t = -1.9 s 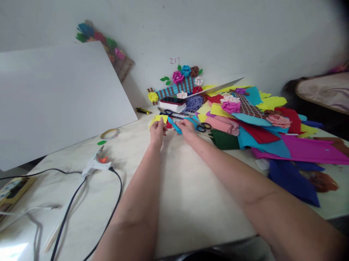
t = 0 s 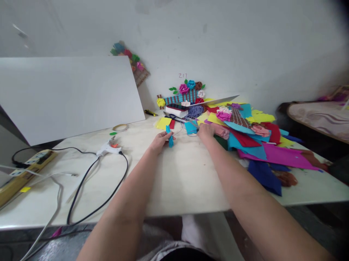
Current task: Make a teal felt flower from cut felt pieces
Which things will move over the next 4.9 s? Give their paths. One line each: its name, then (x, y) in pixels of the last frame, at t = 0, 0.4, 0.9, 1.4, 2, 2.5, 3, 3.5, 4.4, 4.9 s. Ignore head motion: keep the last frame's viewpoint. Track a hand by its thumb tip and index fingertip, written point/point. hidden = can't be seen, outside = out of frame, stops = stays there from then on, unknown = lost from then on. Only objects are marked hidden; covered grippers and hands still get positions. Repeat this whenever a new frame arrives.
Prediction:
folded teal felt piece: (170, 136) (161, 133) (160, 132) (157, 132) (159, 133) (158, 135) (160, 136) (162, 137) stops
black-handled scissors: (197, 129) (191, 124) (177, 134) (177, 138) (172, 138) stops
left hand: (173, 133)/(173, 135) (166, 131)/(166, 131) (162, 130)/(162, 131) (158, 129)/(157, 130) (159, 131)/(159, 129) (158, 130)/(160, 127) (159, 129)/(164, 127) (161, 128)/(165, 128) (163, 130)/(163, 134) (165, 130)/(164, 134)
right hand: (201, 130)/(200, 128) (193, 127)/(194, 124) (176, 134)/(176, 137) (176, 136)/(177, 143) (171, 136)/(172, 142) (168, 140)/(171, 142) (166, 140)/(169, 142) (166, 144)/(167, 140) (167, 144)/(170, 138) (167, 142)/(170, 138)

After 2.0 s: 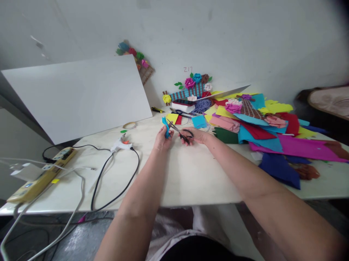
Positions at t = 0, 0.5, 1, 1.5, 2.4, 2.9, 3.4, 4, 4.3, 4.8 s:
folded teal felt piece: (166, 128) (166, 130) (168, 131) (169, 132) (171, 132) (172, 133) (173, 132) (176, 133) stops
black-handled scissors: (180, 133) (177, 133) (177, 133) (177, 134) (177, 132) (178, 131) (183, 126) (185, 121) (216, 102) (205, 111)
left hand: (166, 127)/(167, 125) (165, 126)/(168, 122) (166, 125)/(172, 122) (169, 124)/(173, 124) (171, 126)/(170, 129) (172, 125)/(171, 129) (174, 126)/(173, 130) (178, 128)/(178, 131) stops
right hand: (178, 131)/(180, 137) (175, 135)/(179, 137) (174, 135)/(177, 137) (174, 139)/(175, 135) (175, 138)/(178, 133) (175, 137)/(177, 133) (179, 132)/(181, 127) (183, 126)/(183, 120) (213, 111)/(214, 104) (202, 116)/(203, 110)

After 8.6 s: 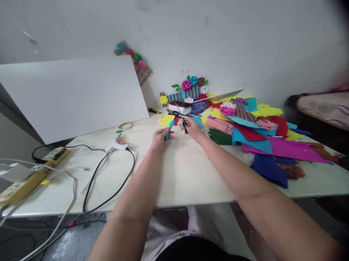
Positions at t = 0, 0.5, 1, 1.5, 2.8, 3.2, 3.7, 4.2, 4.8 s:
folded teal felt piece: (169, 130) (162, 130) (161, 130) (163, 130) (167, 129) stops
black-handled scissors: (183, 122) (180, 134) (180, 134) (179, 134) (177, 133) stops
left hand: (171, 128)/(170, 129) (162, 126)/(163, 128) (161, 126)/(162, 129) (163, 126)/(164, 129) (168, 127)/(168, 129) stops
right hand: (178, 124)/(180, 122) (177, 140)/(178, 136) (177, 141)/(178, 136) (177, 141)/(177, 136) (177, 138)/(177, 130) stops

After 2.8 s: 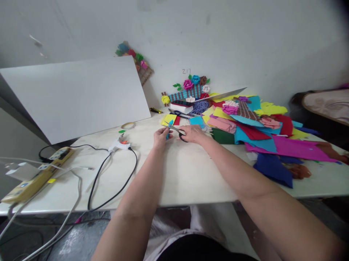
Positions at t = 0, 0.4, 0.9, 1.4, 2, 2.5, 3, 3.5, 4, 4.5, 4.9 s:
folded teal felt piece: (169, 128) (169, 129) (169, 129) (169, 129) (170, 129) (169, 130) (174, 132) (176, 134) (177, 137) stops
black-handled scissors: (179, 132) (179, 132) (179, 132) (178, 132) (178, 133) (177, 130) (186, 121) (185, 121) (180, 122) stops
left hand: (170, 127)/(170, 129) (170, 126)/(169, 129) (170, 127)/(170, 129) (170, 127)/(170, 130) (172, 127)/(171, 130) (170, 127)/(170, 130) (176, 130)/(174, 128) (179, 131)/(177, 130) (178, 131)/(177, 131) (175, 131)/(174, 132) (176, 131)/(175, 132)
right hand: (179, 138)/(179, 129) (179, 136)/(178, 130) (178, 138)/(178, 129) (178, 137)/(178, 130) (178, 137)/(178, 130) (176, 137)/(177, 131) (180, 123)/(182, 121) (181, 125)/(181, 122) (180, 128)/(179, 122) stops

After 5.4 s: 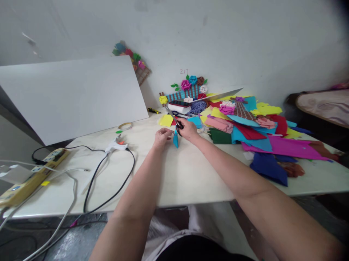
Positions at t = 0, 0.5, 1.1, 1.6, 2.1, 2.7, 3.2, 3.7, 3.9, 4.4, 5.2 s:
folded teal felt piece: (176, 137) (168, 134) (167, 132) (167, 131) (167, 130) (170, 130) stops
black-handled scissors: (177, 122) (181, 125) (182, 134) (181, 137) (178, 137) (176, 136) stops
left hand: (173, 132)/(171, 133) (166, 129)/(164, 131) (163, 130)/(160, 130) (163, 130)/(160, 129) (164, 130)/(161, 130) (166, 129)/(164, 130) stops
right hand: (177, 128)/(175, 121) (176, 125)/(178, 128) (183, 134)/(182, 141) (179, 136)/(179, 143) (175, 134)/(176, 141) (173, 131)/(173, 139) (173, 127)/(175, 138) stops

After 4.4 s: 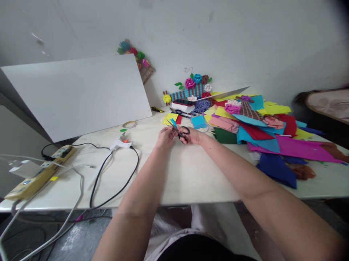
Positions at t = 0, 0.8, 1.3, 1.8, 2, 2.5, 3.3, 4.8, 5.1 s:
folded teal felt piece: (175, 126) (174, 126) (173, 128) (175, 128) (176, 129) (177, 127) (176, 130) (180, 132) (180, 132)
black-handled scissors: (179, 132) (179, 132) (189, 126) (187, 130) (188, 132) (188, 132) (188, 132) hidden hidden
left hand: (174, 128)/(171, 129) (172, 128)/(170, 129) (168, 128)/(167, 127) (171, 128)/(169, 128) (172, 128)/(170, 128) (174, 130)/(173, 130) (174, 130)/(170, 127) (182, 131)/(178, 132) (183, 133)/(181, 135)
right hand: (177, 126)/(178, 135) (176, 126)/(177, 135) (184, 127)/(187, 129) (189, 131)/(189, 130) (185, 125)/(183, 125) (175, 132)/(174, 131) (201, 124)/(200, 119) (180, 127)/(183, 129) (179, 128)/(182, 130)

